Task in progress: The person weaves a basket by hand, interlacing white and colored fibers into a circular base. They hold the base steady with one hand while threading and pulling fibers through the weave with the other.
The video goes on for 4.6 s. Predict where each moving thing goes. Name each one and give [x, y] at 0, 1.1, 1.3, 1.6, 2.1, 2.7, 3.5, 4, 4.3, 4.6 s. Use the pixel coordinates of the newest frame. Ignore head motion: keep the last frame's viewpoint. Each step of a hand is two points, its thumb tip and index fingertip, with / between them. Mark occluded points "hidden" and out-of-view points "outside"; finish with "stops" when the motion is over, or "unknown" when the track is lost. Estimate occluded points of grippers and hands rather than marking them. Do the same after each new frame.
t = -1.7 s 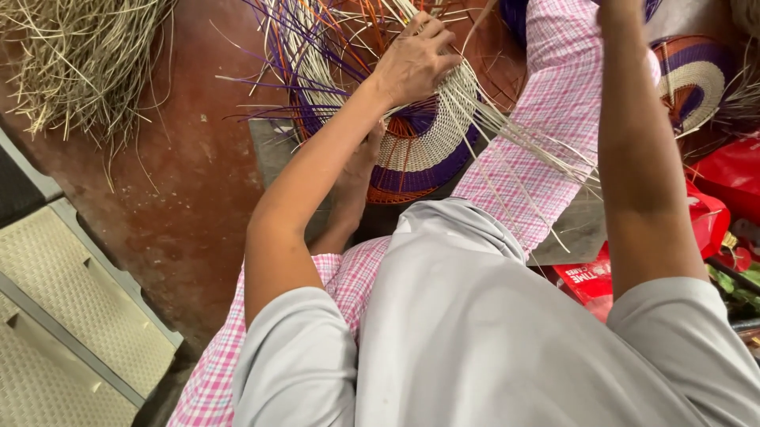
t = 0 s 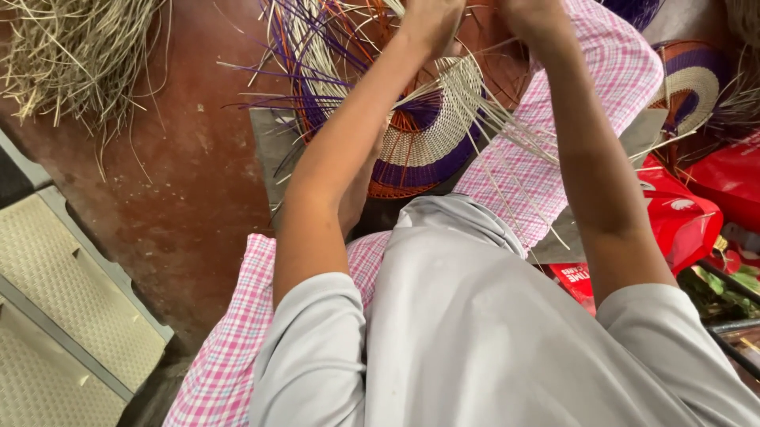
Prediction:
round purple, white and orange woven base: [398, 109] [398, 112] [397, 107] [393, 107] [395, 103] [393, 106] [381, 107] stops
bunch of white weaving fibers: [501, 121] [497, 121] [498, 120] [480, 110] [500, 114] [489, 105] [472, 110] [477, 104] [491, 112] [484, 108]
left hand: [443, 32]/[439, 35] [464, 29]/[441, 37] [463, 41]/[435, 39] [445, 14]/[439, 29] [430, 72]/[436, 78] [367, 120]/[375, 130] [318, 149]/[309, 167] [427, 72]/[424, 78] [428, 69]/[427, 83] [429, 70]/[430, 79]

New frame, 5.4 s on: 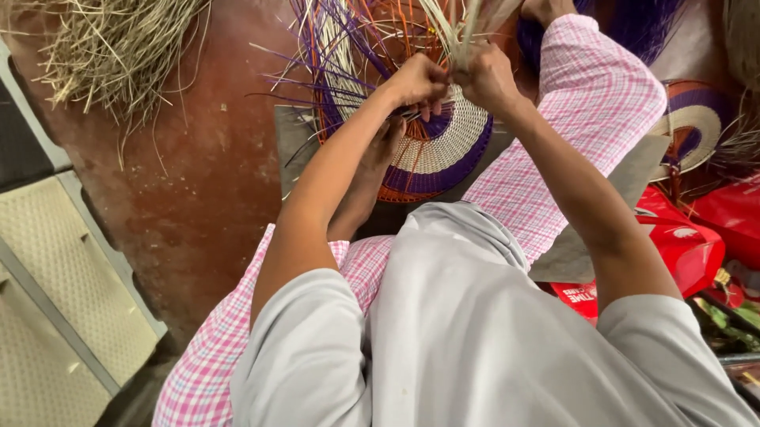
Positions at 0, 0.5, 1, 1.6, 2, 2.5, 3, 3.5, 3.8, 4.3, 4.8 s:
left hand: [452, 95]/[448, 101] [454, 85]/[449, 90] [453, 82]/[450, 84] [445, 76]/[439, 77] [456, 80]/[446, 74] [461, 71]/[456, 74] [454, 59]/[451, 59] [459, 69]/[458, 60] [462, 71]/[462, 65] [465, 67]/[440, 65] [455, 65]/[456, 61]
right hand: [452, 65]/[456, 75] [458, 79]/[468, 77] [456, 79]/[459, 77] [463, 59]/[464, 60] [458, 74]/[462, 70] [458, 80]/[461, 74] [455, 69]/[459, 65] [456, 65]/[462, 63] [467, 73]/[475, 78] [463, 74]/[478, 79] [461, 69]/[467, 67]

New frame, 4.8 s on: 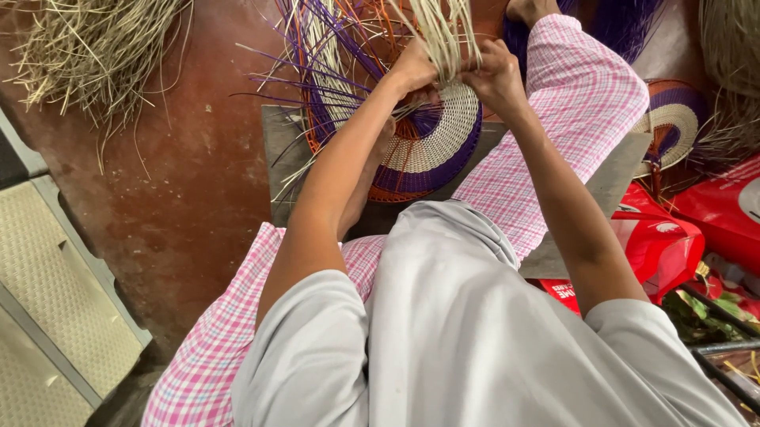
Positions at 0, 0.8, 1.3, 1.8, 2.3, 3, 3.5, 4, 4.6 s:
round purple, white and orange woven base: [395, 116] [396, 117] [394, 116] [396, 119] [396, 117] [395, 123] [405, 124] [409, 126] [402, 127]
bunch of white weaving fibers: [445, 42] [442, 38] [450, 33] [442, 34] [439, 32] [452, 39] [483, 112] [489, 139] [475, 121]
left hand: [448, 70]/[450, 65] [457, 68]/[457, 71] [456, 74]/[455, 76] [460, 68]/[459, 74] [450, 80]/[436, 69] [439, 14]/[428, 35] unknown
right hand: [455, 73]/[460, 72] [461, 73]/[469, 73] [470, 72]/[469, 72] [462, 77]/[466, 75] [465, 61]/[468, 61] [425, 92]/[432, 84] [576, 194]/[561, 199] [621, 115]/[629, 102] [483, 71]/[479, 81]

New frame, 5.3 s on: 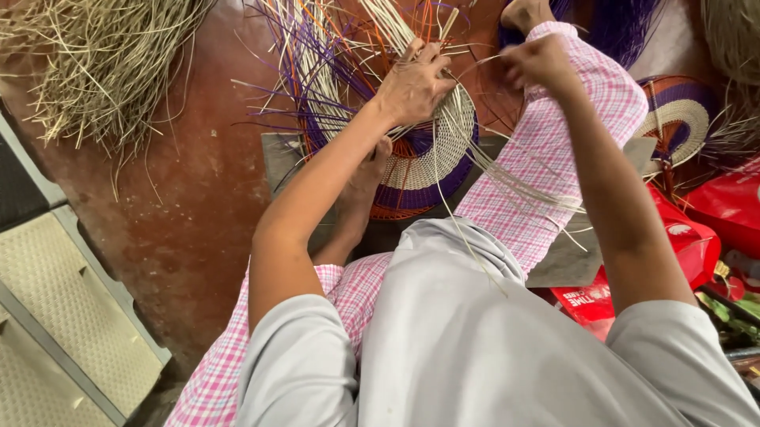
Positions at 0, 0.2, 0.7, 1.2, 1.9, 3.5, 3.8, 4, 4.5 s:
left hand: [452, 94]/[444, 93] [444, 91]/[442, 90] [465, 69]/[439, 63] [450, 50]/[445, 49] [457, 66]/[445, 74] [436, 50]/[435, 64] [466, 64]/[435, 65] [444, 76]/[433, 60] [431, 58]/[432, 42]
right hand: [500, 52]/[506, 65] [452, 76]/[454, 84] [455, 76]/[458, 84] [461, 83]/[457, 79] unknown

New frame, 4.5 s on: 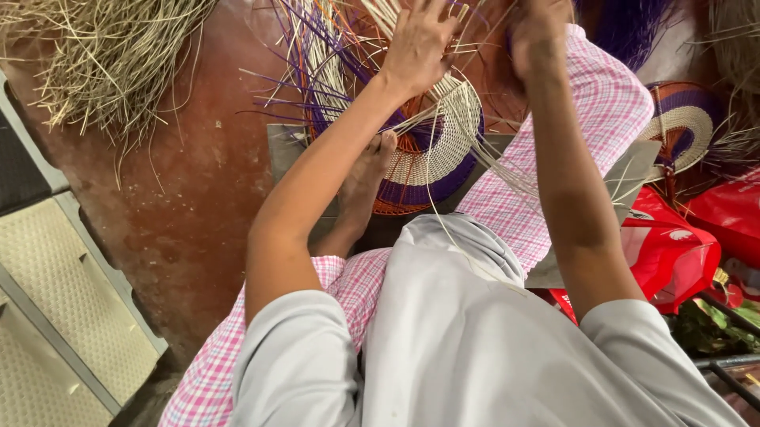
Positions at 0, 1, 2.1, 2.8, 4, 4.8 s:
bunch of white weaving fibers: [477, 136] [475, 130] [471, 129] [474, 129] [445, 67] [433, 73]
left hand: [443, 54]/[445, 39] [420, 103]/[413, 110] [417, 104]/[410, 110] [417, 104]/[411, 110] [412, 40]/[422, 29] [427, 95]/[418, 104]
right hand: outside [466, 73]/[468, 75] [443, 63]/[443, 61] [446, 60]/[443, 57] [435, 92]/[433, 95] [427, 107]/[436, 106]

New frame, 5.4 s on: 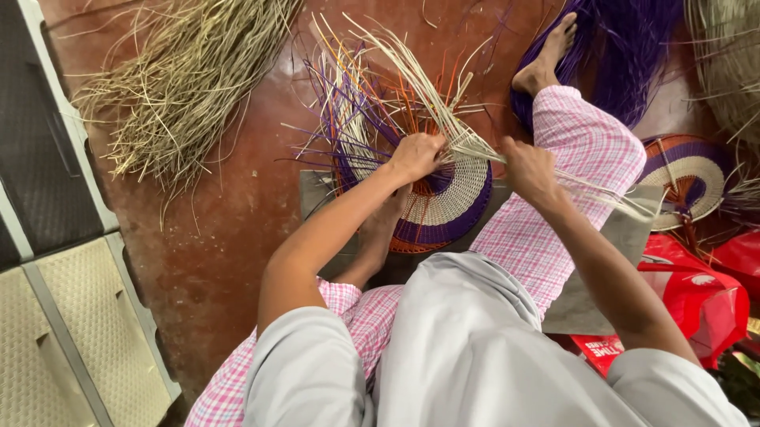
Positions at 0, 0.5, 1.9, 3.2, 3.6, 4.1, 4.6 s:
round purple, white and orange woven base: [414, 177] [418, 171] [403, 158] [406, 154] stops
bunch of white weaving fibers: [487, 152] [475, 146] [463, 143] [475, 83] [438, 82] [435, 88] [445, 84]
left hand: [438, 154]/[436, 154] [419, 167]/[419, 178] [450, 107]/[451, 121] [439, 128]/[440, 132] [435, 117]/[438, 124] [438, 120]/[442, 121] [441, 116]/[440, 125]
right hand: [511, 161]/[509, 158] [471, 165]/[480, 130] [456, 109]/[456, 113] [445, 120]/[439, 106] [433, 113]/[435, 112] [445, 121]/[437, 112] [448, 113]/[450, 108]

